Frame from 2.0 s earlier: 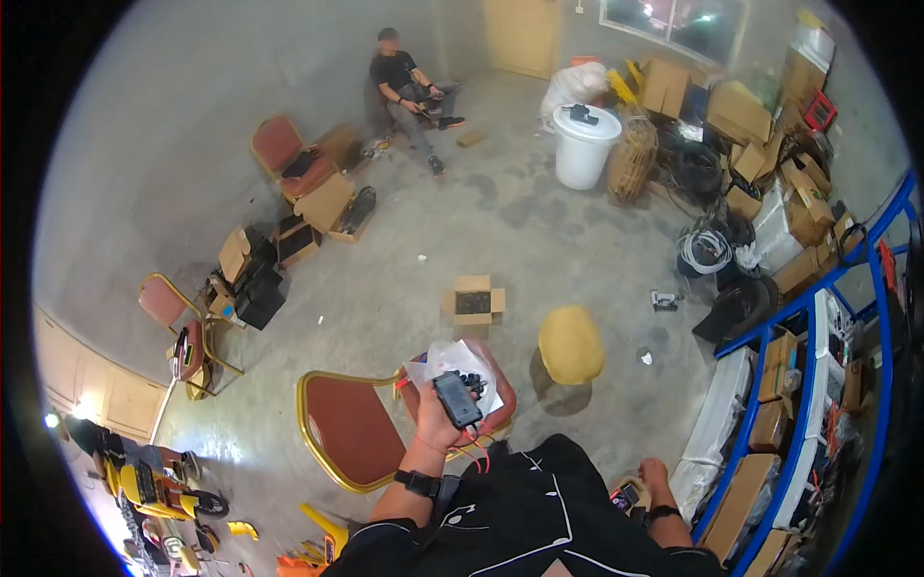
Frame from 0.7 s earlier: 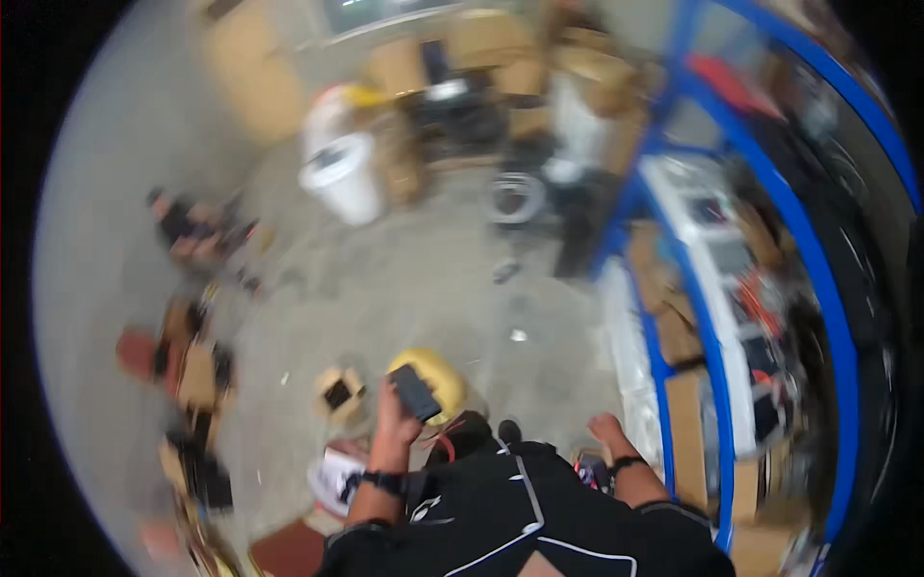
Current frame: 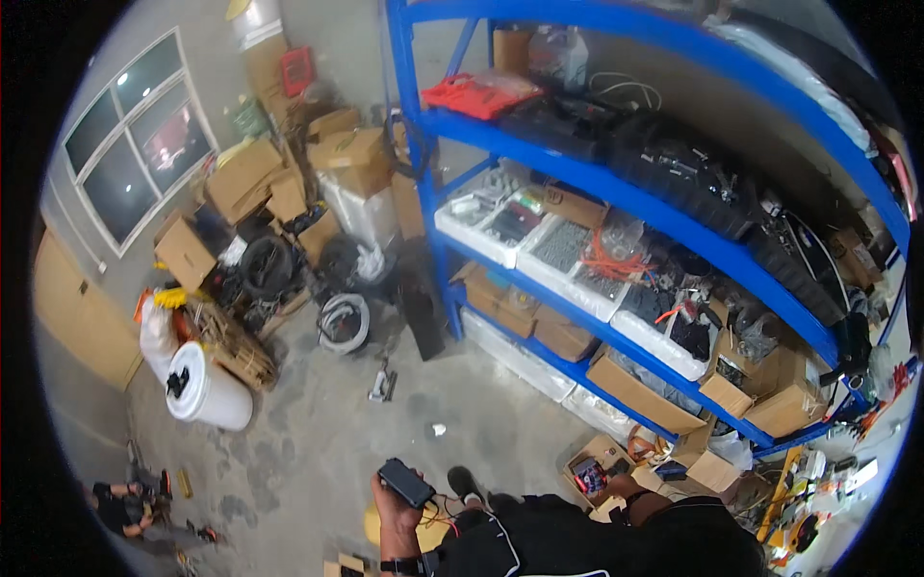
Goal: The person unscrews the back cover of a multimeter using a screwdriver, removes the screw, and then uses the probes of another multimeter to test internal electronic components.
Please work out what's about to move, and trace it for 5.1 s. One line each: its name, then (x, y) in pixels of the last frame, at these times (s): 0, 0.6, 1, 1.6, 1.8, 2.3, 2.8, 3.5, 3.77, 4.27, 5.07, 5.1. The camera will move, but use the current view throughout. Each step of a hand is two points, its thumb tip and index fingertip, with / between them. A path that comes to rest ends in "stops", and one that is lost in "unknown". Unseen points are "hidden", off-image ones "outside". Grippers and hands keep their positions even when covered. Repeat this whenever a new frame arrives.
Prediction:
black electronic box with red and black wires: (406, 483) (360, 421) (340, 417) (320, 360) (324, 342) (330, 296) (360, 275) (396, 292) (443, 308) (529, 339) (533, 288) (530, 287)
left hand: (377, 470)/(399, 463) (335, 410)/(353, 402) (317, 412)/(333, 401) (299, 357)/(314, 345) (300, 340)/(318, 328) (317, 284)/(334, 283) (358, 258)/(369, 263) (395, 270)/(408, 283) (446, 282)/(459, 296) (540, 311)/(549, 332) (541, 264)/(554, 281) (535, 262)/(548, 279)
right hand: (606, 491)/(611, 492) (546, 389)/(547, 389) (549, 267)/(546, 278) (481, 246)/(485, 223) (479, 256)/(483, 227) (474, 281)/(477, 265) (515, 509)/(507, 516) (537, 448)/(536, 448) (535, 467)/(538, 463) (478, 552)/(471, 553) (587, 461)/(588, 465) (595, 450)/(597, 453)

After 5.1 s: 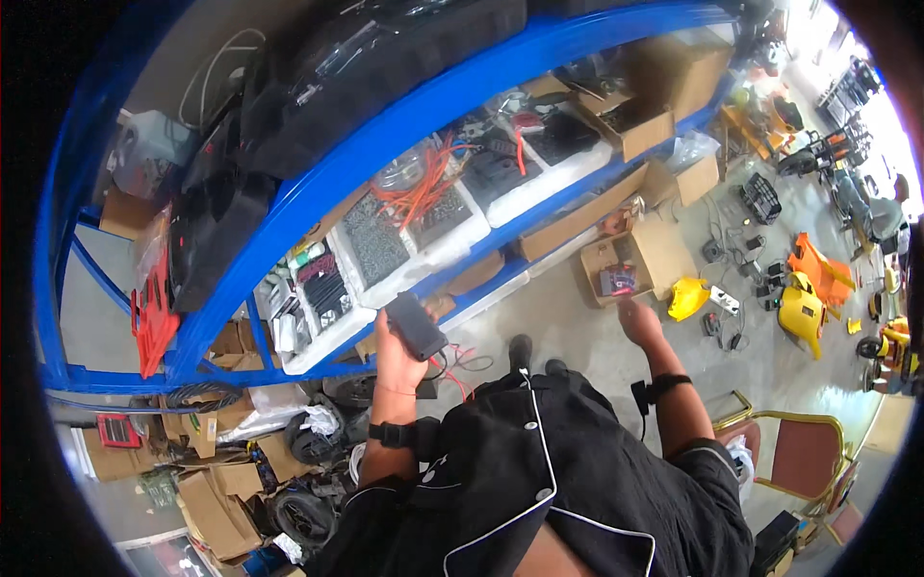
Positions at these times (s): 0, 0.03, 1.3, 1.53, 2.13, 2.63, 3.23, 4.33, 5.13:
black electronic box with red and black wires: (414, 326) (412, 327) (412, 368) (412, 370) (463, 296) (481, 297) (629, 283) (658, 283) (734, 240)
left hand: (387, 305)/(414, 295) (382, 309)/(409, 299) (381, 354)/(405, 347) (389, 350)/(411, 345) (449, 251)/(481, 270) (462, 260)/(490, 272) (629, 231)/(648, 259) (659, 246)/(675, 264) (736, 210)/(746, 228)
right hand: (624, 314)/(627, 311) (618, 303)/(621, 300) (581, 302)/(581, 303) (635, 364)/(637, 367) (609, 438)/(608, 436) (633, 413)/(634, 413) (624, 517)/(623, 521) (639, 494)/(634, 495) (704, 455)/(699, 456)

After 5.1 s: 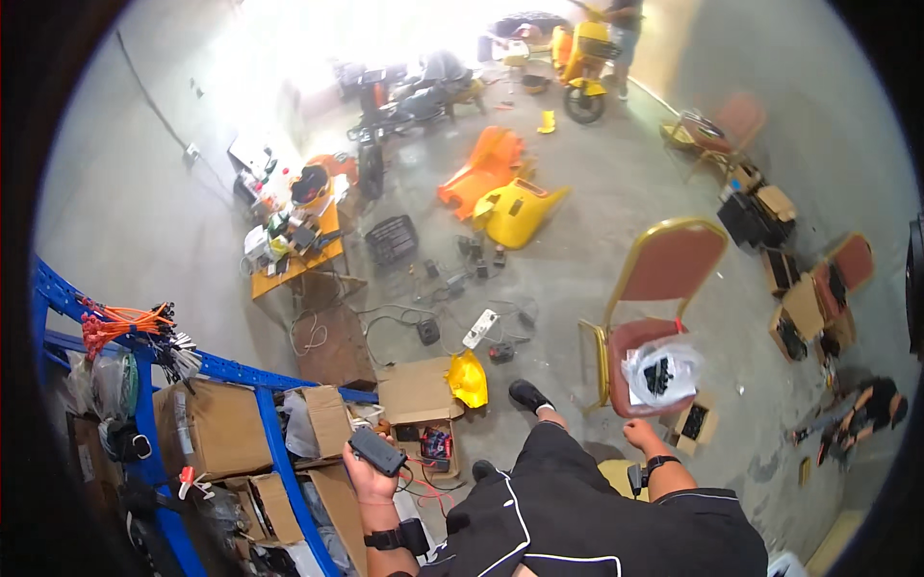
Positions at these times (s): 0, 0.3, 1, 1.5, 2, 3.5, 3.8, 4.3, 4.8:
black electronic box with red and black wires: (377, 452) (404, 401) (417, 447) (426, 460) (431, 463) (440, 473) (443, 480) (437, 497) (457, 565)
left hand: (347, 440)/(367, 429) (370, 394)/(392, 380) (383, 454)/(398, 432) (395, 472)/(407, 449) (399, 475)/(409, 452) (408, 488)/(417, 463) (414, 492)/(423, 470) (406, 508)/(417, 486) outside/(437, 559)
right hand: (623, 428)/(624, 427) (628, 367)/(629, 368) (641, 249)/(656, 243) (640, 250)/(653, 242) (646, 256)/(653, 241) (650, 252)/(655, 240) (648, 252)/(654, 237) (598, 283)/(607, 282) (646, 377)/(651, 382)

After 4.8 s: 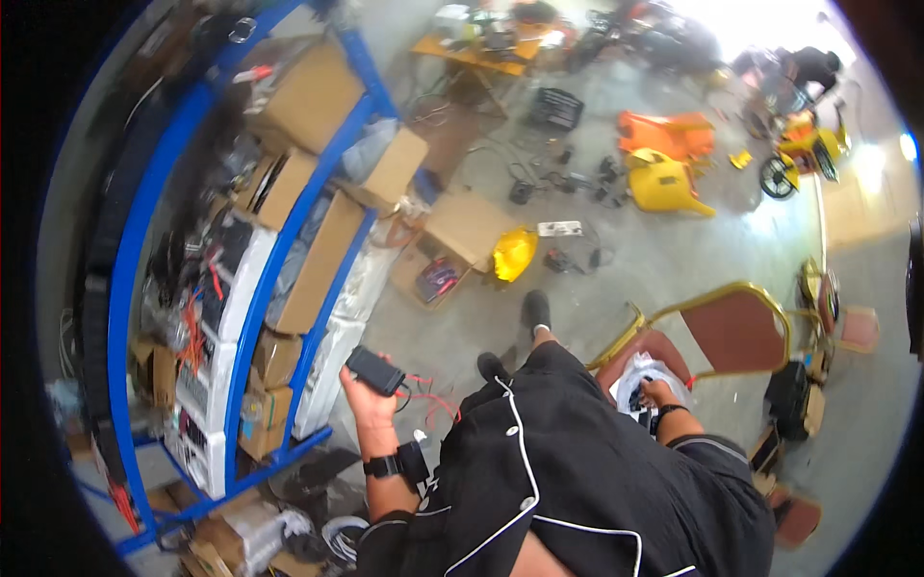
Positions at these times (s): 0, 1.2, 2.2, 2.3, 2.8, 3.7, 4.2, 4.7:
black electronic box with red and black wires: (375, 371) (386, 368) (360, 376) (361, 372) (270, 407) (99, 459) (102, 479) (101, 467)
left hand: (343, 364)/(366, 351) (358, 358)/(376, 347) (331, 381)/(343, 365) (331, 378)/(343, 360) (248, 430)/(247, 398) unknown
right hand: (638, 385)/(636, 394) (631, 387)/(630, 386) (601, 267)/(600, 270) (588, 245)/(587, 246) (346, 164)/(340, 159) (90, 319)/(84, 302) (75, 307)/(68, 301) (79, 329)/(81, 318)

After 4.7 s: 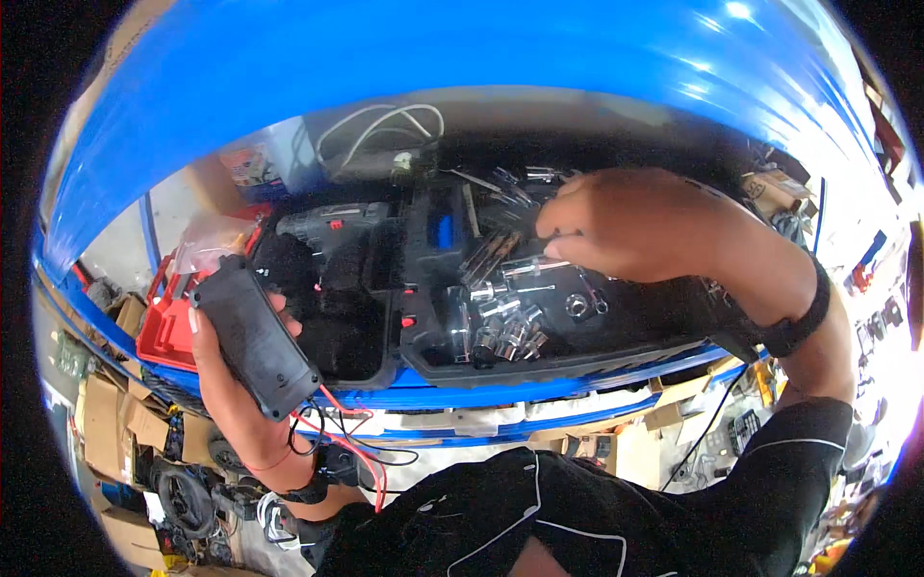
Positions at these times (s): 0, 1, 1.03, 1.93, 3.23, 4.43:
black electronic box with red and black wires: (256, 339) (258, 346) (258, 348) (283, 361) (362, 391) (362, 390)
L-shaped metal hex key: hidden hidden hidden (651, 221) (512, 404) (480, 405)
left hand: (191, 315)/(237, 279) (192, 320)/(232, 282) (194, 320)/(233, 282) (204, 339)/(260, 278) (271, 402)/(327, 299) (279, 405)/(327, 311)
right hand: (569, 250)/(572, 240) (553, 283)/(558, 273) (556, 284)/(561, 272) (676, 276)/(676, 267) (584, 434)/(574, 424) (524, 419)/(512, 393)

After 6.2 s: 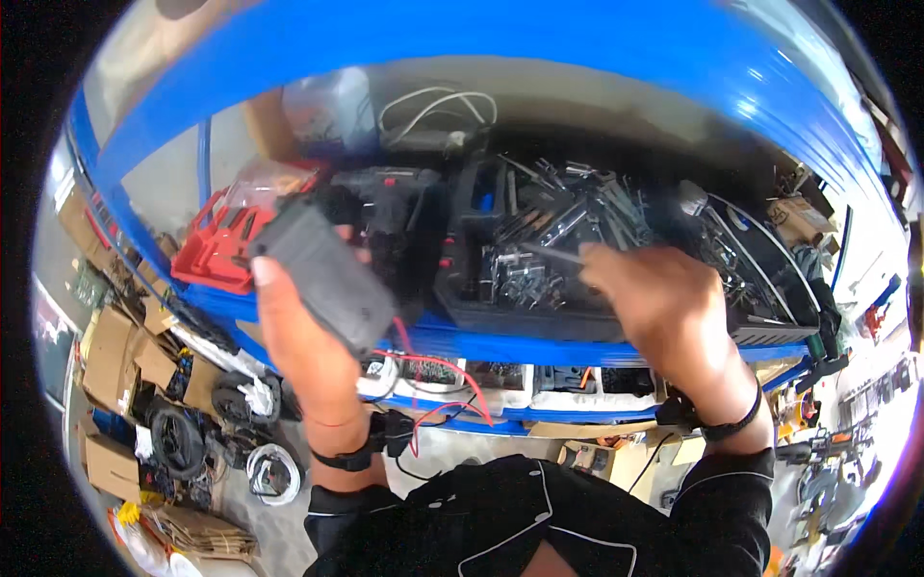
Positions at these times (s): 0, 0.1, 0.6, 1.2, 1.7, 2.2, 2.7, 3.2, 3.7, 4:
black electronic box with red and black wires: (325, 274) (290, 261) (213, 254) (225, 257) (174, 315) (193, 378) (202, 395) (286, 358) (418, 373) (513, 390)
left hand: (261, 260)/(313, 215) (226, 241)/(276, 204) (172, 243)/(203, 211) (183, 240)/(218, 215) (142, 319)/(154, 267) (163, 383)/(173, 346) (237, 404)/(178, 389) (238, 353)/(266, 307) (362, 361)/(388, 299) (475, 381)/(501, 311)
right hand: (599, 294)/(595, 272) (613, 267)/(613, 252) (603, 267)/(614, 243) (646, 249)/(651, 240) (670, 262)/(667, 252) (659, 273)/(657, 263) (607, 317)/(627, 285) (605, 481)/(606, 480) outside (613, 545)/(609, 546)

